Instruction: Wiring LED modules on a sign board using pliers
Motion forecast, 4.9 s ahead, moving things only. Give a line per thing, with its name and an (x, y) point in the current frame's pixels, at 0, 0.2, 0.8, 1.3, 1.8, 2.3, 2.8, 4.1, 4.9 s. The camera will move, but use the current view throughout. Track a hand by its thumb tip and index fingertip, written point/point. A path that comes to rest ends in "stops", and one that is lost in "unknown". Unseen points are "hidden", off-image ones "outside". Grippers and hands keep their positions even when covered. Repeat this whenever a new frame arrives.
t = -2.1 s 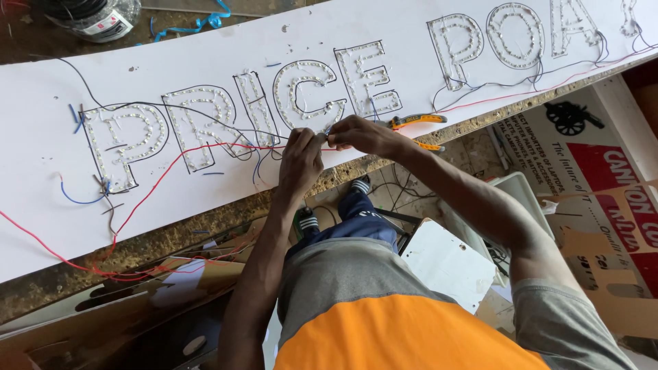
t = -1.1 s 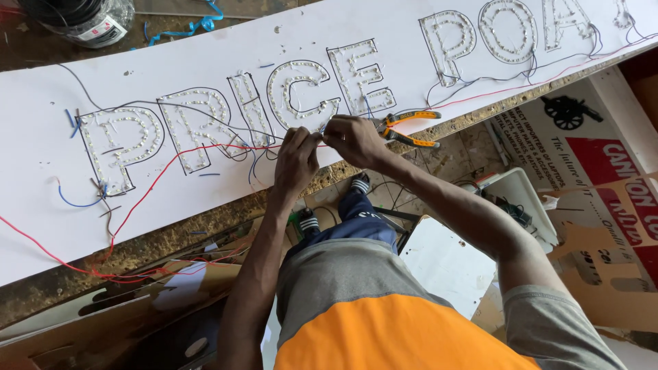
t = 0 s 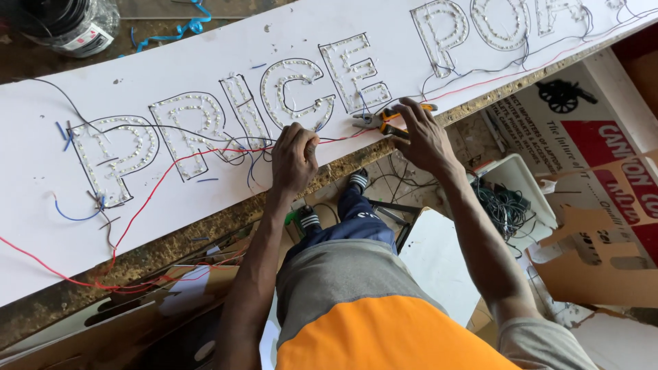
orange-handled pliers: (390, 120) (389, 123) (397, 144) (342, 116) (335, 117) (334, 116) (351, 88) (356, 91) (356, 91)
long black wire: (267, 145) (266, 146) (260, 145) (257, 152) (262, 137) (231, 149) (242, 150) (257, 140) (259, 137)
long red wire: (254, 151) (254, 151) (254, 151) (254, 151) (254, 151) (254, 151) (269, 153) (266, 152) (269, 146)
left hand: (315, 135)/(315, 144) (312, 134)/(312, 144) (304, 131)/(306, 136) (304, 137)/(305, 143) (273, 131)/(258, 139) (284, 152)/(284, 141) (277, 148)/(285, 132) (245, 140)/(231, 146) (248, 140)/(255, 132)
right hand: (392, 142)/(393, 110) (394, 134)/(389, 112) (382, 149)/(380, 151) (339, 131)/(342, 115) (339, 128)/(342, 123) (338, 129)/(336, 117) (337, 106)/(333, 68) (308, 139)/(310, 143) (304, 141)/(297, 140)

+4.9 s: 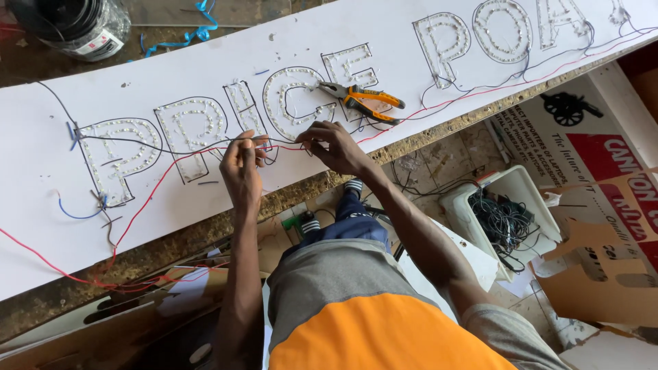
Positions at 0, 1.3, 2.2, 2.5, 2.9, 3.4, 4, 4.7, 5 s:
orange-handled pliers: (357, 99) (357, 99) (352, 80) (352, 81) (320, 124) (316, 138) (316, 140) (301, 181) (286, 183)
long black wire: (259, 139) (261, 138) (242, 130) (246, 138) (246, 138) (247, 149) (252, 156) (249, 160) (250, 161)
long red wire: (267, 148) (262, 149) (253, 151) (258, 165) (252, 181) stops
left hand: (248, 141)/(256, 134) (217, 138)/(224, 136) (244, 151)/(239, 134) (243, 155)/(247, 151) (257, 165)/(255, 164) (237, 155)/(240, 148) (243, 155)/(250, 156) (237, 158)/(243, 161) (243, 159)/(247, 162)
right hand: (304, 145)/(298, 143) (298, 145)/(296, 141) (351, 94)/(349, 75) (360, 84)/(339, 70) (313, 136)/(304, 112) (309, 151)/(297, 130) (310, 155)/(298, 128) (300, 197)/(291, 189) (282, 197)/(277, 192)

